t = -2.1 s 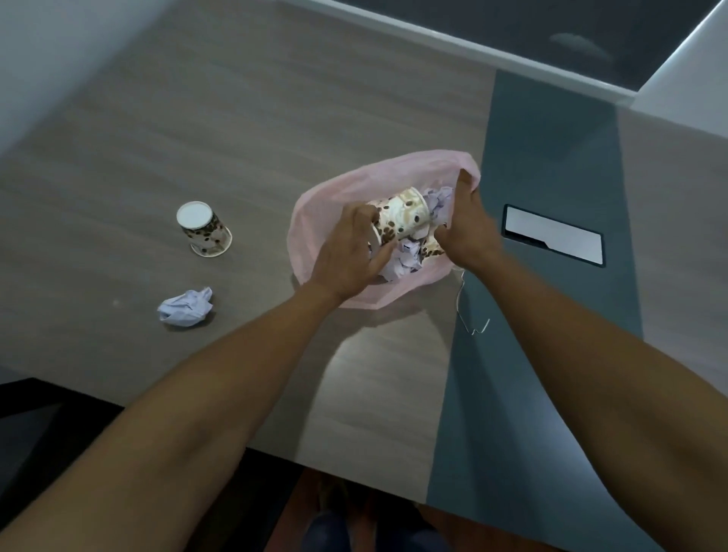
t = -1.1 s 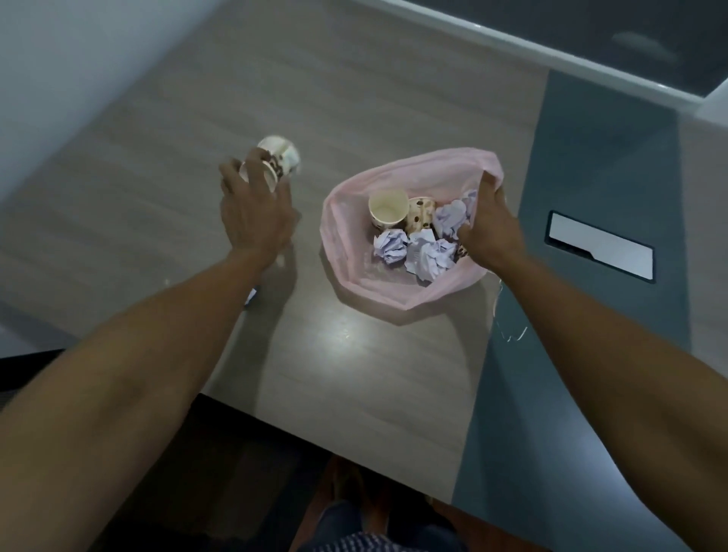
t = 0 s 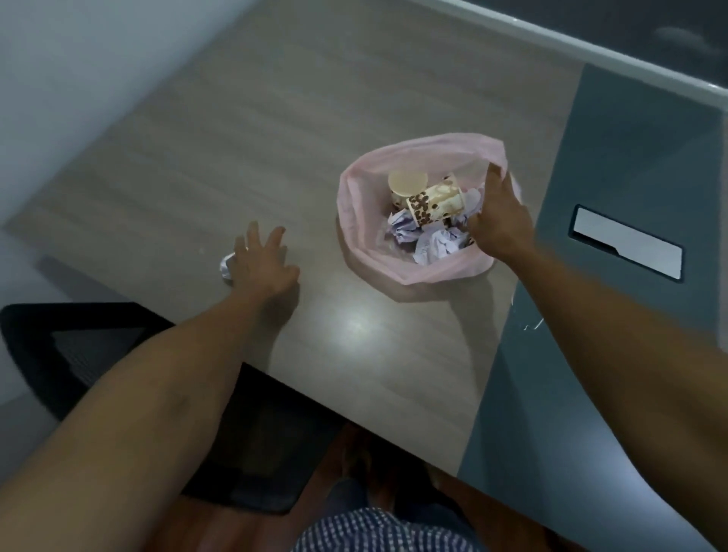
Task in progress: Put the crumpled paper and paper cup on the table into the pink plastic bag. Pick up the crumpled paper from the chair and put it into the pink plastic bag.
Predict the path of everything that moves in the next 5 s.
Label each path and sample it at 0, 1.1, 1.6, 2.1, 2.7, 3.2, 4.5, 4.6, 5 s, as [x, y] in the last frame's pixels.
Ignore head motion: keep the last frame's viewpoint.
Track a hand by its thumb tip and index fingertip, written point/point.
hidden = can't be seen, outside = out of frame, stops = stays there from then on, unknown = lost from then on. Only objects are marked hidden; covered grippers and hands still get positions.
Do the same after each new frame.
pink plastic bag: [423, 208] [421, 210] [423, 210] [433, 177] [352, 236] [341, 247] [328, 272] stops
patterned paper cup: [407, 186] [407, 186] [407, 186] [398, 160] [290, 223] [296, 220] [301, 232] stops
patterned paper cup: [436, 203] [436, 203] [436, 203] [424, 186] [324, 232] [320, 242] [281, 280] stops
crumpled white paper: [230, 267] [417, 242] [412, 252] hidden hidden hidden hidden hidden hidden
black mesh chair: [216, 410] [216, 410] [216, 410] [216, 410] [216, 410] [216, 410] [170, 499] [172, 502] [181, 490]
left hand: [291, 271]/[280, 234] [413, 252]/[406, 231] [374, 231]/[366, 220] [352, 185]/[340, 137] [264, 258]/[245, 193] [295, 299]/[224, 203] [108, 440]/[95, 427] [101, 446]/[86, 430] [95, 424]/[92, 409]
right hand: [467, 222]/[486, 166] [469, 234]/[489, 182] [492, 225]/[503, 176] [526, 208]/[536, 148] [422, 265]/[444, 198] [407, 290]/[441, 194] [305, 492]/[306, 428] [297, 487]/[296, 452] [307, 481]/[305, 471]

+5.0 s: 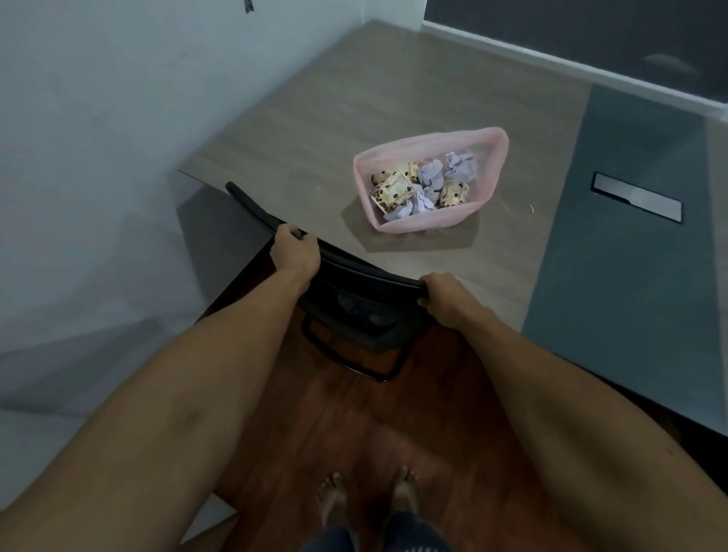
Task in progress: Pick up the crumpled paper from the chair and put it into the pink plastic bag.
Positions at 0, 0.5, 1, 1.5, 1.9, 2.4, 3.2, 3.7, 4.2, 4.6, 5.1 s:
black mesh chair: [347, 290] [295, 293] [241, 278] [238, 287] [231, 269] stops
small crumpled white paper: hidden hidden hidden [268, 343] [268, 343] [268, 343] [269, 326] [279, 253] [388, 178] [439, 156] hidden
small crumpled white paper: hidden hidden [253, 299] [253, 299] [253, 299] [253, 299] [266, 298] [316, 225] [453, 175] [467, 161] [467, 178]
left hand: [306, 234]/[300, 230] [223, 235]/[218, 221] [138, 224]/[134, 224] [116, 242]/[116, 232] [212, 275]/[209, 269] [278, 331]/[267, 331] [270, 328]/[255, 317] [285, 258]/[279, 245] [396, 185]/[387, 173] [436, 176]/[432, 144] [378, 168]/[372, 155]
right hand: [423, 302]/[420, 298] [336, 326]/[342, 321] [218, 334]/[237, 328] [246, 329]/[242, 332] [310, 299]/[308, 295] [303, 297]/[297, 288] [274, 298]/[269, 293] [326, 233]/[326, 227] [452, 184]/[465, 173] [471, 173]/[478, 157] [442, 167]/[442, 157]

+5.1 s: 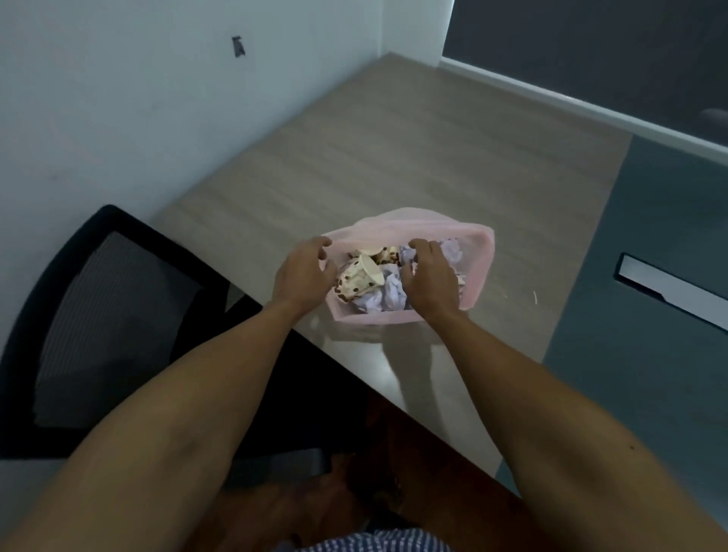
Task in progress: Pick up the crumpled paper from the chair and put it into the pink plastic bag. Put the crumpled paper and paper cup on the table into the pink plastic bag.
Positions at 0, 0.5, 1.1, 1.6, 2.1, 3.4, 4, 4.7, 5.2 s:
pink plastic bag: [405, 266] [405, 266] [405, 266] [405, 266] [405, 266] [405, 266] [400, 269] [384, 238] [226, 186]
patterned paper cup: hidden hidden hidden hidden hidden hidden hidden [365, 224] [171, 182]
patterned paper cup: [358, 278] [358, 278] [358, 278] [358, 278] [358, 278] [358, 278] [358, 278] [366, 254] [190, 219]
black mesh chair: [171, 353] [181, 364] [178, 362] [190, 356] [243, 383] [301, 371] [302, 379] stops
small crumpled white paper: [445, 272] [446, 288] [446, 288] [446, 288] [446, 288] [446, 288] [446, 288] hidden hidden
left hand: [330, 263]/[327, 244] [113, 309]/[112, 285] [22, 335]/[18, 305] [40, 323]/[32, 285] [128, 344]/[97, 323] [221, 337]/[209, 344] [326, 278]/[331, 269] [319, 239]/[313, 192] [96, 219]/[49, 148]
right hand: [409, 264]/[411, 250] [239, 353]/[243, 338] [44, 471]/[97, 409] [81, 465]/[109, 415] [220, 468]/[228, 430] [403, 405]/[402, 387] [458, 291]/[464, 271] [467, 232]/[461, 186] [296, 170]/[279, 91]

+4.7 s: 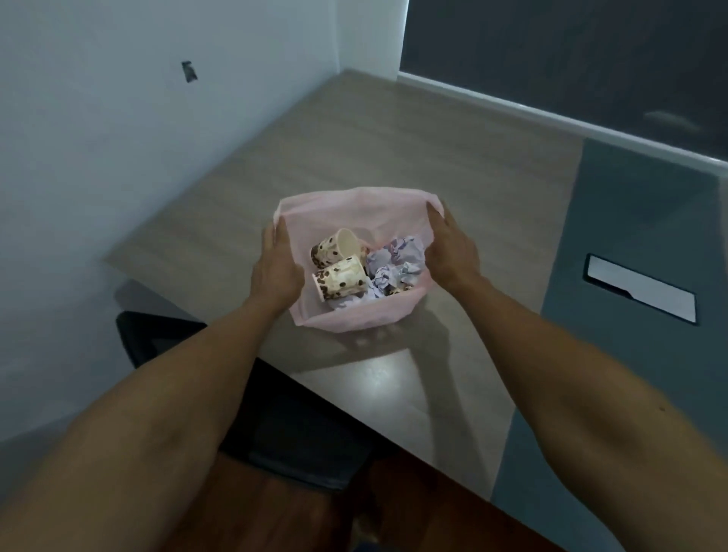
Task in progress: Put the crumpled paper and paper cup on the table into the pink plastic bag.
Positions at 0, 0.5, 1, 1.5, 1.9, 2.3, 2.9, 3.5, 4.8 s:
pink plastic bag: [358, 258] [158, 230] outside outside outside outside outside outside outside
patterned paper cup: [337, 248] [115, 226] outside outside outside outside outside outside outside
patterned paper cup: [340, 279] [145, 262] outside outside outside outside outside outside outside
left hand: [289, 268]/[279, 220] [30, 275]/outside outside unknown
right hand: [441, 250]/[430, 204] [257, 202]/[232, 122] outside outside outside outside outside outside outside

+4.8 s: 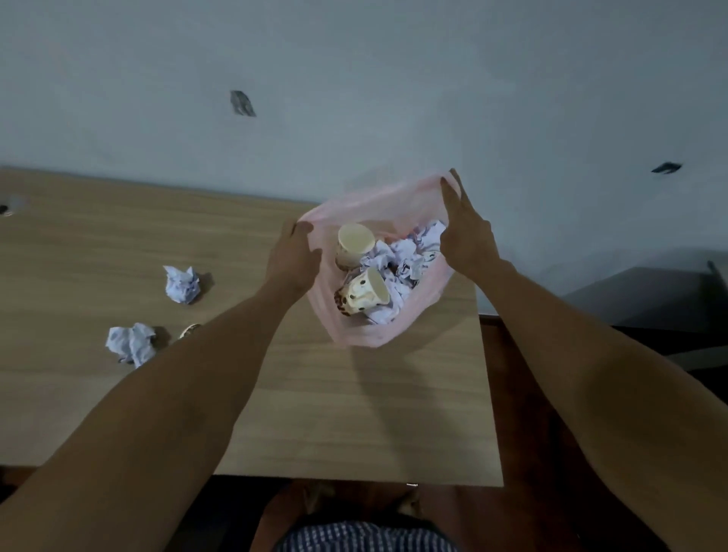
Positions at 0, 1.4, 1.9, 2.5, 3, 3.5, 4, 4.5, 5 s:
pink plastic bag: [378, 259] [260, 258] [259, 259] [255, 263] [252, 262] [258, 255] [260, 250] [259, 252] [266, 250]
patterned paper cup: [354, 245] [224, 241] [224, 241] [224, 241] [224, 241] [224, 241] [224, 241] hidden hidden
patterned paper cup: [362, 293] [207, 295] [207, 295] [207, 295] [207, 295] [207, 295] [207, 295] [207, 295] hidden
patterned paper cup: [190, 331] [240, 351] [289, 256] stops
crumpled white paper: [132, 343] [132, 343] [132, 343] [136, 341] [233, 276] [249, 290] stops
crumpled white paper: [182, 283] [182, 283] [182, 283] [182, 283] [182, 283] [178, 280] [174, 276] [230, 222] [309, 228]
left hand: [314, 250]/[307, 229] [229, 351]/[211, 326] [264, 274]/[246, 255] [153, 342]/[143, 328] [248, 279]/[228, 245] [171, 272]/[165, 264] [194, 283]/[184, 271] [242, 234]/[216, 208] [257, 227]/[241, 212]
right hand: [457, 241]/[444, 180] [336, 245]/[312, 189] [339, 250]/[314, 195] [326, 251]/[302, 202] [328, 248]/[301, 196] [330, 238]/[305, 184] [328, 232]/[312, 177] [323, 230]/[308, 177] [345, 240]/[324, 183]

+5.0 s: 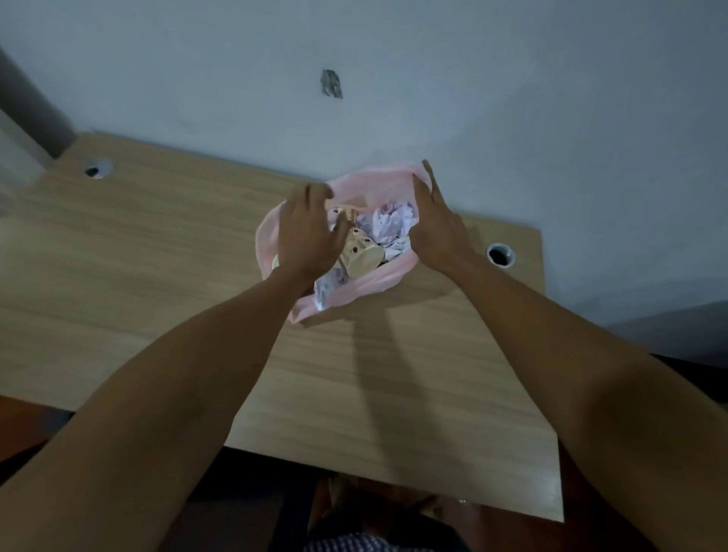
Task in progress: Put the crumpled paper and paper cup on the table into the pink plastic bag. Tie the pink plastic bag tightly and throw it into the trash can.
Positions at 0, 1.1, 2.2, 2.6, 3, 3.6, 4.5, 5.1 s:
pink plastic bag: [344, 239] [344, 242] [280, 259] [268, 250] [264, 241] [301, 281] [293, 293] [301, 316]
patterned paper cup: hidden [277, 236] [175, 248] hidden hidden hidden hidden hidden
patterned paper cup: [359, 252] [357, 236] hidden hidden hidden hidden hidden hidden
left hand: [341, 214]/[326, 197] [229, 201]/[225, 211] [114, 183]/[119, 193] [97, 133]/[101, 128] [111, 142]/[97, 132] [265, 245]/[255, 164] [279, 255]/[287, 225] [285, 271]/[290, 266]
right hand: [427, 237]/[413, 175] [446, 185]/[442, 177] [444, 217]/[458, 209] [453, 218]/[446, 207] [432, 210]/[450, 187] [449, 214]/[441, 248] [322, 225]/[331, 240] [328, 250]/[330, 270]

